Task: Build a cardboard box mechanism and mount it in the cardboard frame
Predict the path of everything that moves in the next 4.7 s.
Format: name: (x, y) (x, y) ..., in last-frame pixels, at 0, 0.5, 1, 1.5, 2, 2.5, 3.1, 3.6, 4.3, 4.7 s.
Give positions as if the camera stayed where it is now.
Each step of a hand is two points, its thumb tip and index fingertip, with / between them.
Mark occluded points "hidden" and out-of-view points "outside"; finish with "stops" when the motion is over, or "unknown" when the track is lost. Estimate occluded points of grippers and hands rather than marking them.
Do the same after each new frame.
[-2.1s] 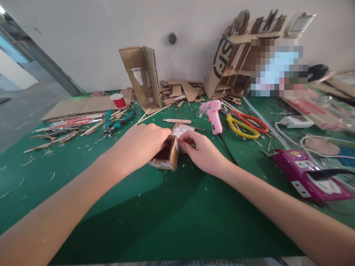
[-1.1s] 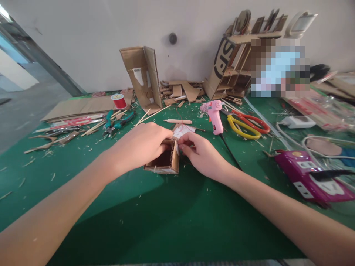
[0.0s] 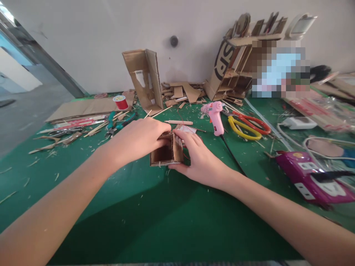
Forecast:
small cardboard box: (167, 150) (166, 150) (167, 151) (168, 151) (169, 152) (177, 147) (179, 148) (178, 148) (178, 145) (178, 144)
left hand: (165, 139)/(160, 144) (163, 139)/(159, 143) (161, 139)/(160, 145) (161, 139)/(167, 144) (162, 138)/(162, 146) (169, 131)/(173, 136) (168, 138)/(172, 135) (170, 138)/(172, 135) (172, 130)/(171, 133) (176, 132)/(175, 131)
right hand: (170, 165)/(171, 132) (171, 166)/(169, 134) (172, 165)/(168, 136) (172, 165)/(170, 137) (174, 164)/(171, 138) (191, 150)/(176, 131) (192, 149)/(177, 134) (190, 151)/(174, 135) (190, 149)/(176, 130) (189, 150)/(177, 129)

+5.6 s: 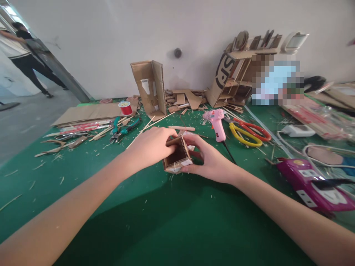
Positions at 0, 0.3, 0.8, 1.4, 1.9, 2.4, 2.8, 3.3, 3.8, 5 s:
small cardboard box: (177, 154) (178, 154) (179, 152) (179, 149) (186, 149) (189, 149) stops
left hand: (174, 146)/(176, 148) (173, 144)/(170, 151) (175, 139)/(179, 143) (180, 145)/(186, 147) (180, 149)/(183, 150) (184, 149)/(189, 148) (185, 150)/(190, 148) (185, 150)/(191, 149) (185, 150)/(190, 149) (185, 151)/(193, 150)
right hand: (181, 169)/(178, 140) (182, 169)/(178, 139) (187, 169)/(182, 135) (192, 153)/(188, 140) (200, 147)/(210, 157) (206, 131)/(210, 143) (206, 132)/(213, 146) (208, 129)/(212, 143) (211, 125)/(211, 140) (218, 119)/(216, 135)

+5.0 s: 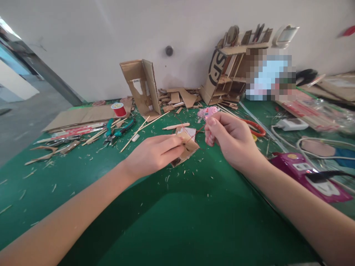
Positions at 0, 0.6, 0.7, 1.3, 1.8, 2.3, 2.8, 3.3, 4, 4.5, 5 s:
small cardboard box: (184, 149) (183, 149) (183, 149) (184, 149) (184, 148) (178, 149) (183, 148) (182, 149) (180, 154) (188, 142) (188, 141)
left hand: (178, 151)/(186, 150) (181, 152)/(186, 151) (181, 151)/(187, 150) (180, 150)/(186, 152) (180, 150)/(187, 150) (176, 138)/(187, 130) (172, 134)/(173, 137) (166, 127)/(161, 142) (177, 138)/(179, 141) (129, 108)/(128, 119) (91, 105)/(97, 114)
right hand: (209, 117)/(209, 134) (209, 117)/(210, 132) (209, 117)/(209, 133) (216, 112)/(214, 128) (218, 110)/(217, 126) (187, 151)/(190, 118) (181, 164)/(182, 131) (184, 166)/(182, 133) (178, 172)/(181, 139) (190, 152)/(192, 131) (197, 147)/(188, 139)

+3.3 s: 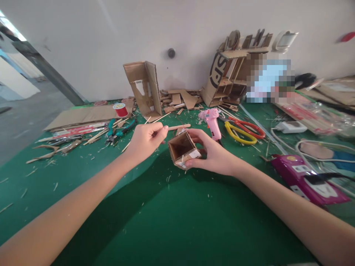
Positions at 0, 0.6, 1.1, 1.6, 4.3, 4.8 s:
small cardboard box: (183, 149) (181, 155) (189, 143) (189, 142) hidden (192, 134)
tall open cardboard frame: (144, 90) (144, 90) (144, 90) (144, 90) (145, 90) (150, 120)
left hand: (168, 128)/(163, 143) (178, 139)/(181, 141) (131, 109)/(131, 119) (94, 105)/(100, 114) (130, 88)/(126, 86) (145, 121)/(134, 112)
right hand: (185, 166)/(183, 134) (179, 172)/(182, 139) (191, 153)/(194, 132) (198, 148)/(190, 140) unknown

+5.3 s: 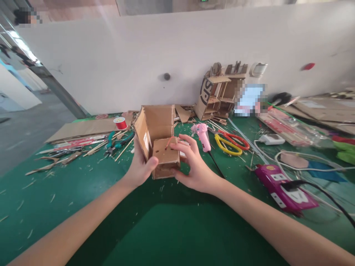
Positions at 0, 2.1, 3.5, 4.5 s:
small cardboard box: (166, 156) (120, 135) (146, 147) (155, 147)
tall open cardboard frame: hidden (109, 126) (138, 133) (148, 132)
flat cardboard piece with white label: hidden (203, 158) (161, 135) hidden
right hand: (176, 171)/(168, 147) (198, 144)/(204, 149) (186, 153)/(183, 145) (167, 164)/(169, 133)

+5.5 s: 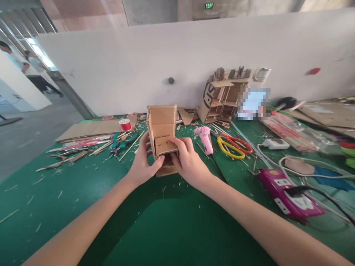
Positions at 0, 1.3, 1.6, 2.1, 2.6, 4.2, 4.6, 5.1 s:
small cardboard box: (166, 150) (167, 151) (167, 151) (167, 152) (167, 151) (146, 139) (153, 143) (154, 144)
tall open cardboard frame: (162, 133) (160, 134) (160, 134) (160, 134) (160, 134) (137, 123) (146, 128) (147, 130)
left hand: (164, 156)/(153, 131) (164, 157)/(152, 132) (166, 159)/(152, 132) (166, 163)/(152, 133) (165, 159)/(153, 133) (142, 141)/(135, 126) (150, 149)/(139, 128) (152, 149)/(142, 132)

